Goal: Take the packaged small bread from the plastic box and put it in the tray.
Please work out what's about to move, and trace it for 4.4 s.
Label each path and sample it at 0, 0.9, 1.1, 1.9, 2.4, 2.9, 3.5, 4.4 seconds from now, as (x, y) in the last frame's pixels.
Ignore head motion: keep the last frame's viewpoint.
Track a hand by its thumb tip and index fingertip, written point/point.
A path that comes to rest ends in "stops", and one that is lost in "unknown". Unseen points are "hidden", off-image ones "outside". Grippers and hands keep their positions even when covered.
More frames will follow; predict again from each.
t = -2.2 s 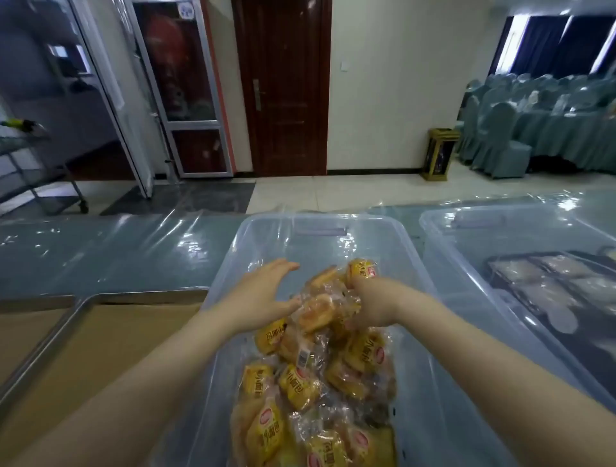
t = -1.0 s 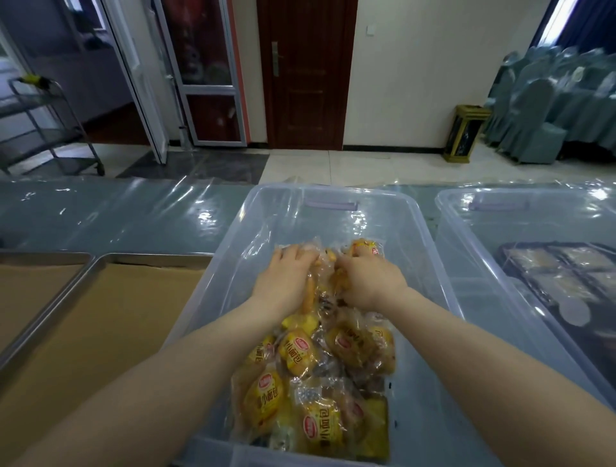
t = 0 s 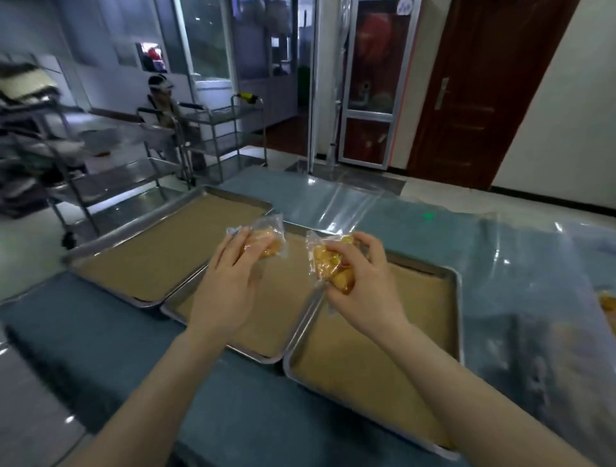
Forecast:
bunch of wrapped small breads: (260, 241) (134, 262) (127, 258) (130, 263) (128, 268) stops
bunch of wrapped small breads: (333, 263) (201, 271) (176, 261) (160, 275) stops
bunch of wrapped small breads: hidden hidden hidden hidden hidden hidden outside (589, 340)
left hand: (255, 274)/(270, 237) (134, 275)/(136, 248) (122, 270)/(130, 245) (135, 270)/(141, 245) (208, 279)/(218, 251) (338, 259)/(354, 239) (611, 304)/outside outside/(595, 307)
right hand: (323, 286)/(326, 243) (183, 273)/(191, 252) (154, 260)/(165, 242) (142, 261)/(173, 248) (242, 277)/(250, 262) (401, 271)/(416, 238) outside outside

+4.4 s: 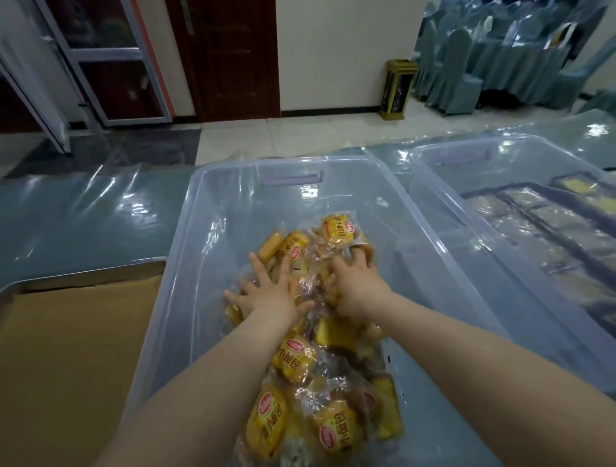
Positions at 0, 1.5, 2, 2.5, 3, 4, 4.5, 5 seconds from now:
bunch of wrapped small breads: (279, 294) (132, 215) outside hidden outside outside stops
bunch of wrapped small breads: (337, 284) (235, 221) outside outside outside outside stops
left hand: (314, 299)/(281, 251) (126, 244)/(97, 178) unknown
right hand: (338, 307)/(332, 264) (198, 240)/(226, 187) outside outside outside outside outside outside

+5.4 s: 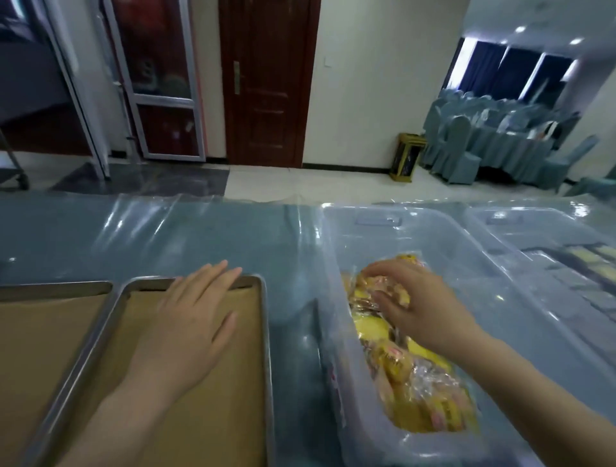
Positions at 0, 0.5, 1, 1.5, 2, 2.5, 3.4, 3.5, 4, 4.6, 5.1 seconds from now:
bunch of wrapped small breads: hidden (398, 265) (368, 274) (369, 269) (398, 218) (21, 388) outside outside outside outside outside
bunch of wrapped small breads: hidden (403, 266) (391, 276) (395, 267) (410, 231) (168, 314) outside outside outside outside outside
left hand: (236, 312)/(236, 276) (372, 250)/(374, 219) (386, 283)/(363, 256) (363, 274)/(363, 257) (377, 224)/(391, 189) (30, 408)/(20, 327) outside outside outside outside outside
right hand: (372, 294)/(363, 274) (407, 264)/(402, 246) (386, 289)/(382, 263) (403, 267)/(389, 251) (429, 215)/(418, 194) (149, 326)/(129, 297) outside outside outside outside outside

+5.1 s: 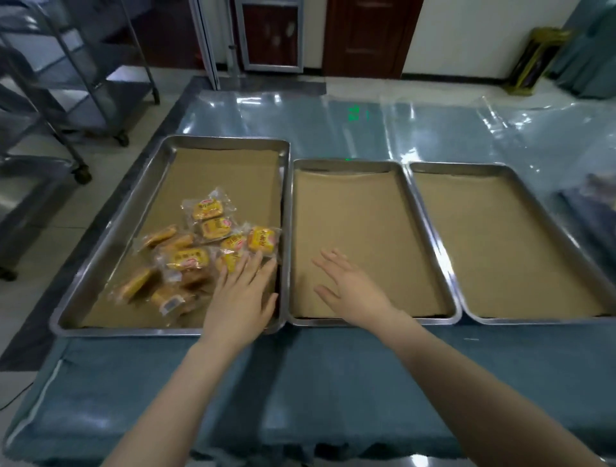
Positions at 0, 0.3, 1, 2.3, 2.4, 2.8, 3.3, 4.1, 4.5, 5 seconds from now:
left hand: (274, 290)/(272, 253) (405, 290)/(403, 256) outside outside outside outside outside outside outside outside
right hand: (315, 283)/(312, 254) (473, 273)/(461, 248) outside outside outside outside outside outside outside outside

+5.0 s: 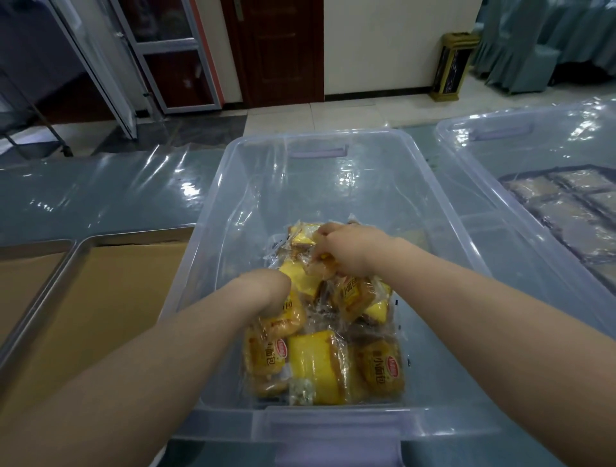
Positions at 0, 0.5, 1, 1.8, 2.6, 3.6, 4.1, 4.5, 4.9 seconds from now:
bunch of wrapped small breads: (345, 281) (344, 278) (338, 223) outside outside outside outside stops
bunch of wrapped small breads: (282, 316) (283, 324) (294, 235) outside outside outside outside outside hidden
left hand: (269, 301)/(268, 302) (276, 314)/(280, 303) (276, 226)/(289, 213) outside outside outside outside outside outside
right hand: (340, 262)/(311, 255) (341, 260)/(312, 251) (343, 217)/(312, 195) outside outside outside outside outside outside

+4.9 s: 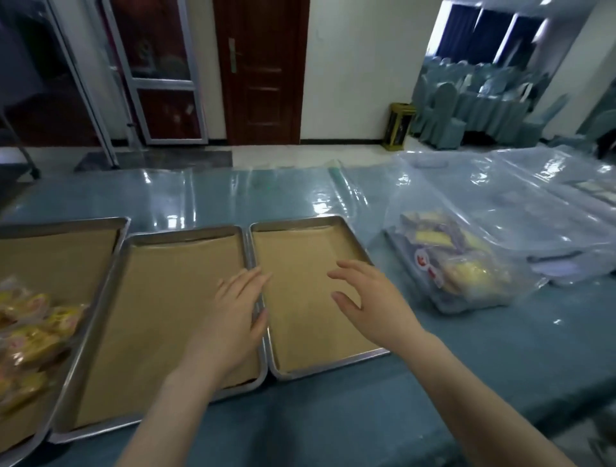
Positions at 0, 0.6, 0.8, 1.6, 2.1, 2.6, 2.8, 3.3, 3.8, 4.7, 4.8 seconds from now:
wrapped small bread: (504, 273) (504, 273) (504, 273) (504, 256) (490, 235) (487, 240) (488, 239) (490, 220) (474, 181) (107, 371) (81, 375)
pair of wrapped small breads: (457, 273) (457, 273) (457, 273) (457, 273) (459, 278) (449, 285) (451, 278) (478, 216) (448, 186) outside outside
left hand: (267, 304)/(270, 266) (420, 226)/(426, 201) (460, 215)/(462, 195) (483, 226)/(466, 196) (481, 271)/(449, 263) (464, 283)/(438, 273) (458, 273)/(441, 261) (485, 222)/(474, 212) (451, 203)/(444, 179) outside outside
right hand: (332, 293)/(327, 273) (521, 210)/(514, 203) (522, 216)/(513, 208) (511, 250)/(514, 245) (499, 224)/(503, 224) (503, 231)/(499, 233) (500, 230)/(497, 230) (501, 211)/(495, 206) (478, 190)/(486, 171) (118, 356)/(122, 339) (90, 361)/(92, 356)

